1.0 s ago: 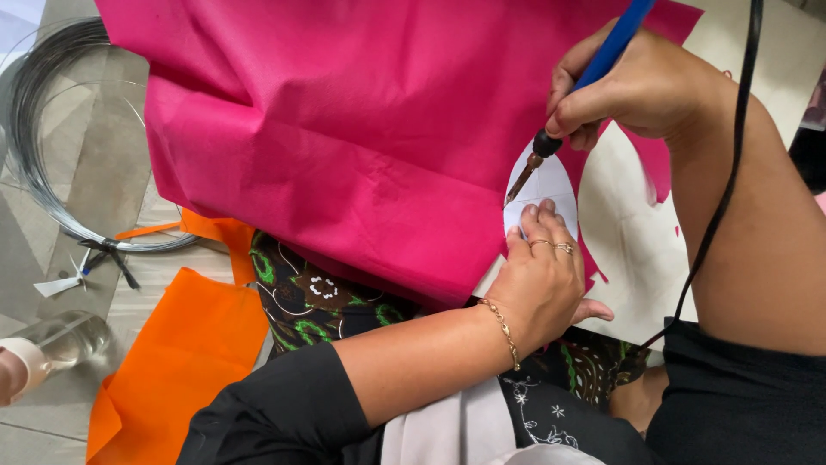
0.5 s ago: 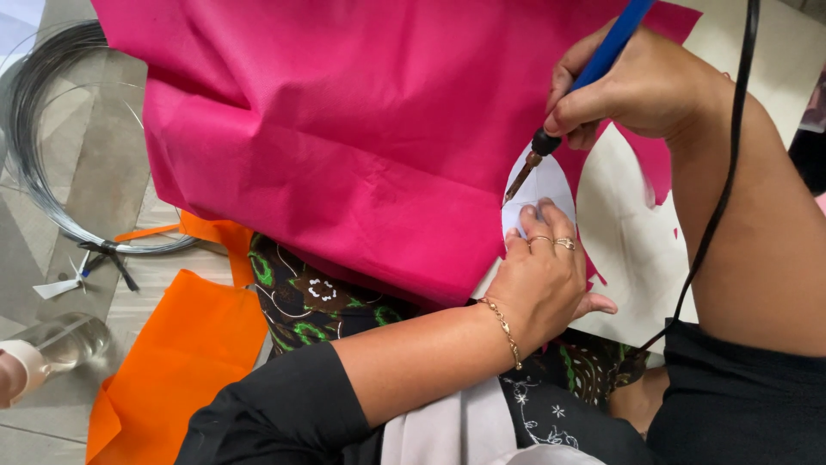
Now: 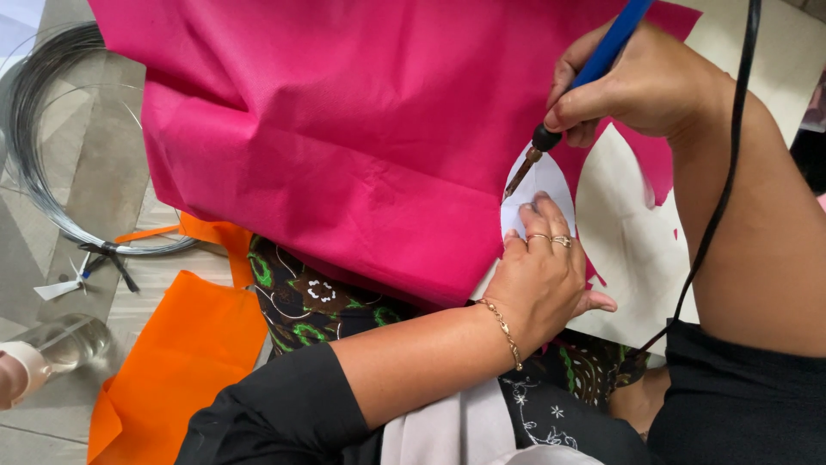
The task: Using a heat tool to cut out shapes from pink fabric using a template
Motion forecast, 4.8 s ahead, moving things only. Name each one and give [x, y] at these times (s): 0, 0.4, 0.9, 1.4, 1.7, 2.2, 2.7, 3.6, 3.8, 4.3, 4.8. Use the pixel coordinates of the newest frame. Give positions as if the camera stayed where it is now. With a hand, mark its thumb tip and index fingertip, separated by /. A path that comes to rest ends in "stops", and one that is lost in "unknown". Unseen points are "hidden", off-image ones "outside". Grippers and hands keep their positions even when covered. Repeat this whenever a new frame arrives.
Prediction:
blue-handled soldering iron: [585, 78] [588, 74] [593, 71] [598, 69] [601, 65] [611, 60] [615, 56] [628, 49] [630, 49] [631, 47] [636, 44]
left hand: [617, 305]/[553, 238] [619, 307]/[551, 241] [618, 304]/[552, 237] [622, 298]/[550, 242] [621, 298]/[551, 245] [623, 293]/[554, 193] [624, 286]/[551, 186] [625, 281]/[553, 184] [626, 279]/[559, 179] [629, 274]/[557, 173] [630, 274]/[558, 171]
right hand: [555, 125]/[555, 116] [557, 118]/[559, 112] [562, 108]/[566, 103] [567, 104]/[569, 100] [571, 99]/[576, 94] [578, 91]/[591, 83] [581, 87]/[597, 76] [595, 76]/[606, 68] [598, 74]/[607, 66] [598, 71]/[610, 64] [605, 67]/[617, 59]

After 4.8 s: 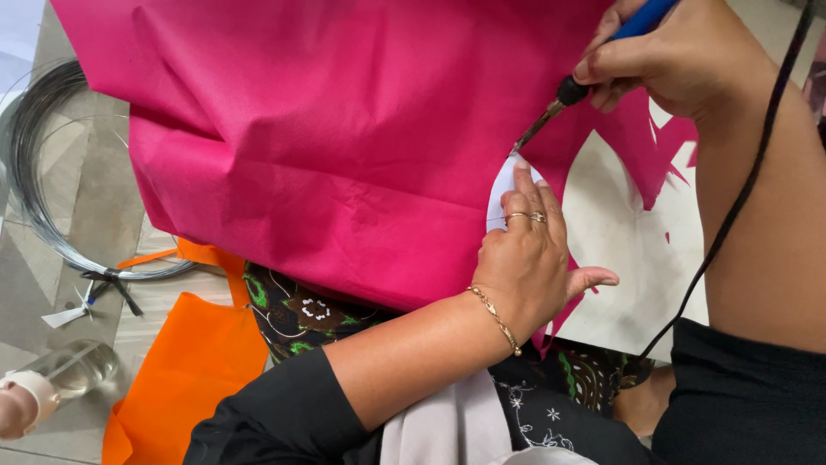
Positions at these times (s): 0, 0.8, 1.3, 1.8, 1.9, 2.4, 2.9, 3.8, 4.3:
blue-handled soldering iron: [608, 50] [613, 46] [616, 46] [621, 49] [624, 51] [649, 85] [657, 125] [655, 159] [671, 173]
left hand: [619, 280]/[540, 179] [618, 280]/[541, 181] [619, 279]/[539, 180] [619, 272]/[537, 177] [621, 270]/[535, 175] [615, 266]/[533, 175] [611, 266]/[533, 174] stops
right hand: [579, 74]/[590, 66] [586, 66]/[595, 64] [592, 64]/[602, 59] [597, 66]/[607, 61] [600, 68]/[610, 63] [614, 93]/[636, 88] [623, 129]/[646, 125] [623, 152]/[642, 152] [641, 164]/[658, 163]

